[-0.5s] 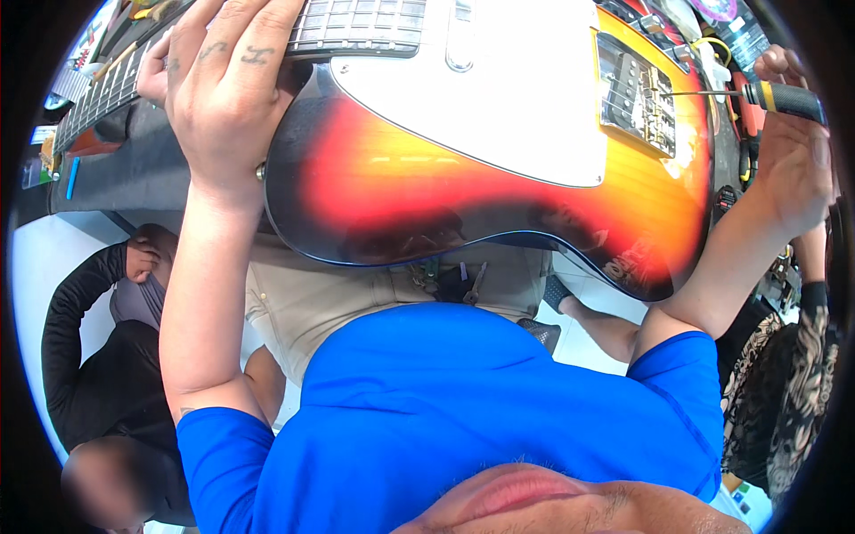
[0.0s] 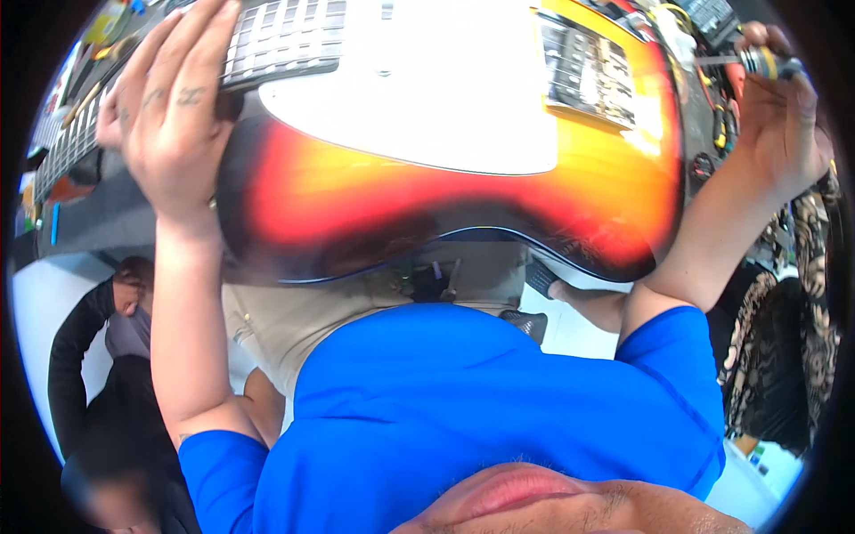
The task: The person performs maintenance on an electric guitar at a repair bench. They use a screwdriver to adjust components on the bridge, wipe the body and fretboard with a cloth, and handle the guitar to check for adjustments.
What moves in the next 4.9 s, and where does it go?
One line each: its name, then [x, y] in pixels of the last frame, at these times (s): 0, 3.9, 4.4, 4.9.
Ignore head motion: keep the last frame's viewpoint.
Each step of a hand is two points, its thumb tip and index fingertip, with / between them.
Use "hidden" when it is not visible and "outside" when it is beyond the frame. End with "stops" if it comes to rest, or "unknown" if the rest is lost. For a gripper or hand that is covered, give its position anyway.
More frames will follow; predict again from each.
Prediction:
sunburst electric guitar: [427, 87] hidden [410, 77] [413, 75]

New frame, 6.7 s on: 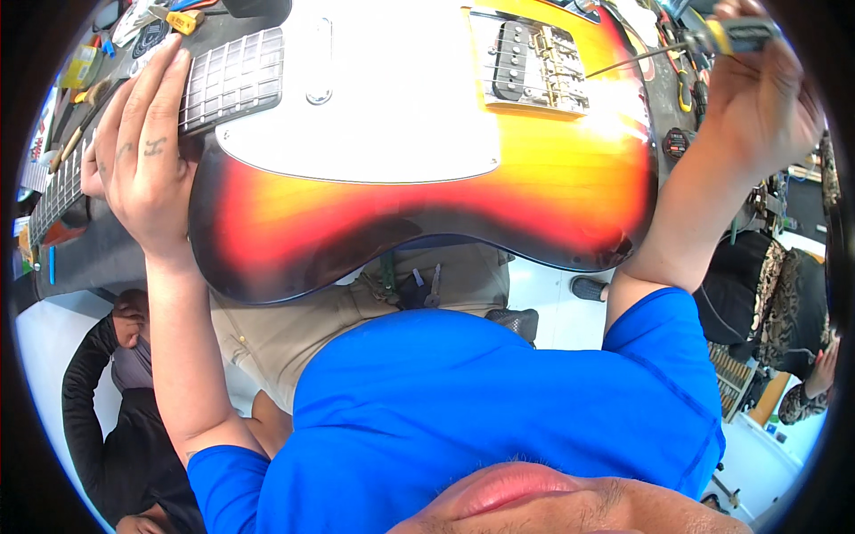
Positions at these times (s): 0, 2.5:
black and yellow screwdriver: [715, 39] [726, 57]

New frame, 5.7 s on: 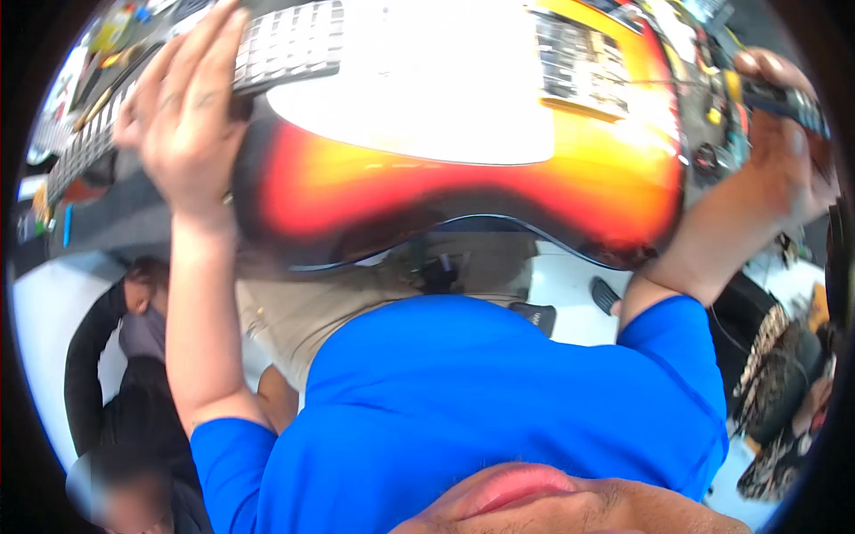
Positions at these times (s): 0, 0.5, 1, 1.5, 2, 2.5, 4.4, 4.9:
sunburst electric guitar: [421, 80] [440, 86] [441, 84] [441, 85] [435, 76] [424, 80] [430, 85] [440, 79]
black and yellow screwdriver: [748, 91] [761, 106] [741, 95] [747, 138] [743, 95] [737, 102] hidden [746, 58]
left hand: [219, 93]/[245, 16] [209, 98]/[235, 22] [212, 95]/[238, 20] [214, 98]/[240, 21] [209, 98]/[233, 21] [226, 88]/[244, 16] [229, 88]/[250, 17] [199, 105]/[184, 45]

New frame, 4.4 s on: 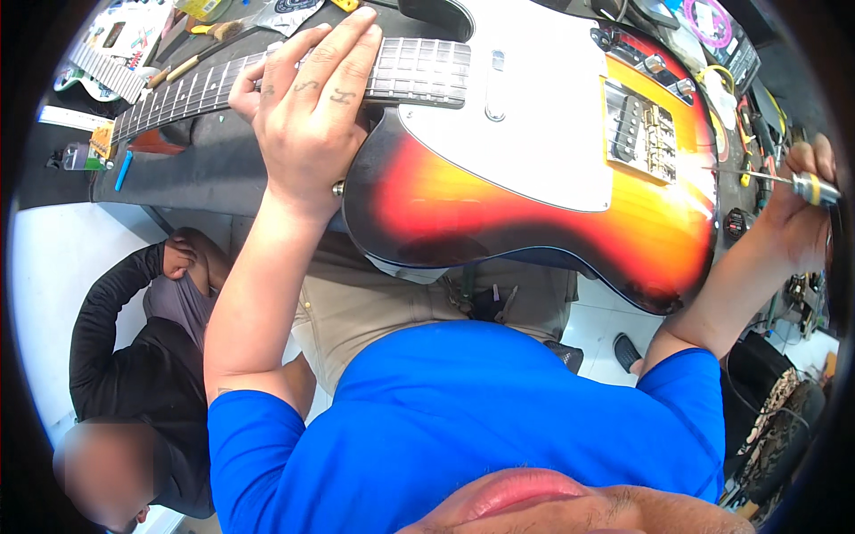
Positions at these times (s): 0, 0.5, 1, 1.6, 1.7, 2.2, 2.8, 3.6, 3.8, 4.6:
sunburst electric guitar: [518, 128] [538, 126] [521, 88] [509, 105] [514, 103] [505, 110] [472, 143] [472, 143] [472, 143] [497, 122]
left hand: [342, 86]/[380, 30] [307, 94]/[310, 34] [199, 131]/[216, 111] [234, 50]/[247, 45] [236, 49]/[248, 46] [202, 64]/[213, 51] [168, 156]/[142, 126] [174, 168]/[142, 114] [164, 154]/[139, 113] [329, 78]/[341, 30]

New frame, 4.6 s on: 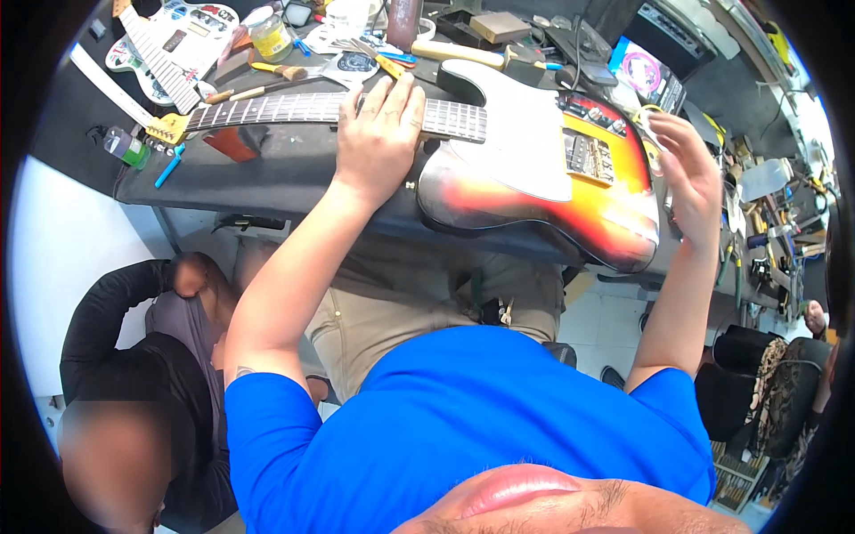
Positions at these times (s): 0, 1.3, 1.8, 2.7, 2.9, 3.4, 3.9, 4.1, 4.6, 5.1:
sunburst electric guitar: [514, 150] [525, 148] [539, 136] [662, 460] [601, 483] [522, 448] [515, 459] [516, 456] [517, 438] [515, 436]
left hand: [402, 122]/[418, 91] [344, 127]/[368, 119] [392, 72]/[406, 71] unknown
right hand: [661, 153]/[653, 124] [655, 208]/[661, 215] [650, 201]/[652, 223] [646, 282]/[644, 282] [615, 335]/[624, 315] [533, 364]/[533, 338] [509, 419]/[497, 415] [508, 420]/[495, 417] [503, 410]/[495, 410] [510, 416]/[498, 414]

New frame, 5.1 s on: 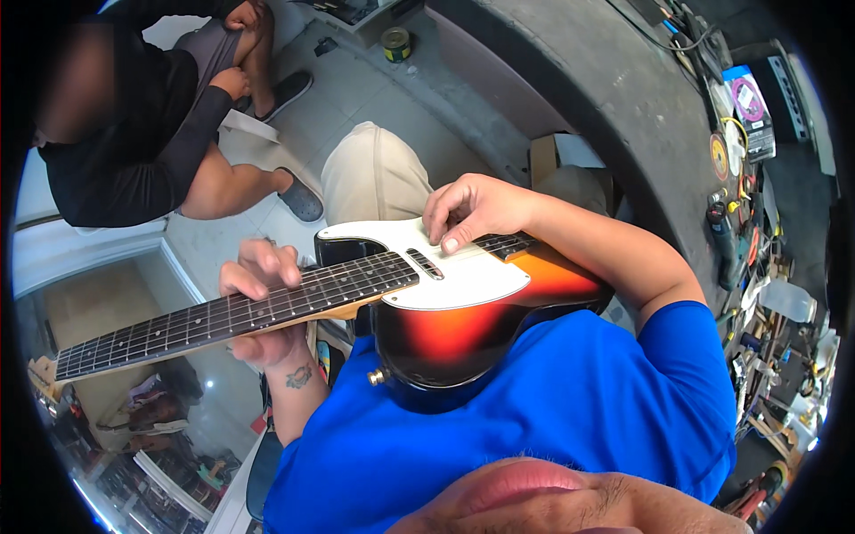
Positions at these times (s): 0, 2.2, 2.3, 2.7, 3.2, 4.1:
sunburst electric guitar: [438, 274] [404, 163] [596, 155] [650, 80] [583, 43] [540, 53]
right hand: [447, 250]/[435, 243] [605, 167]/[576, 151] [664, 178]/[646, 150] [722, 187]/[726, 180] [699, 139]/[711, 151] [719, 136]/[730, 140]

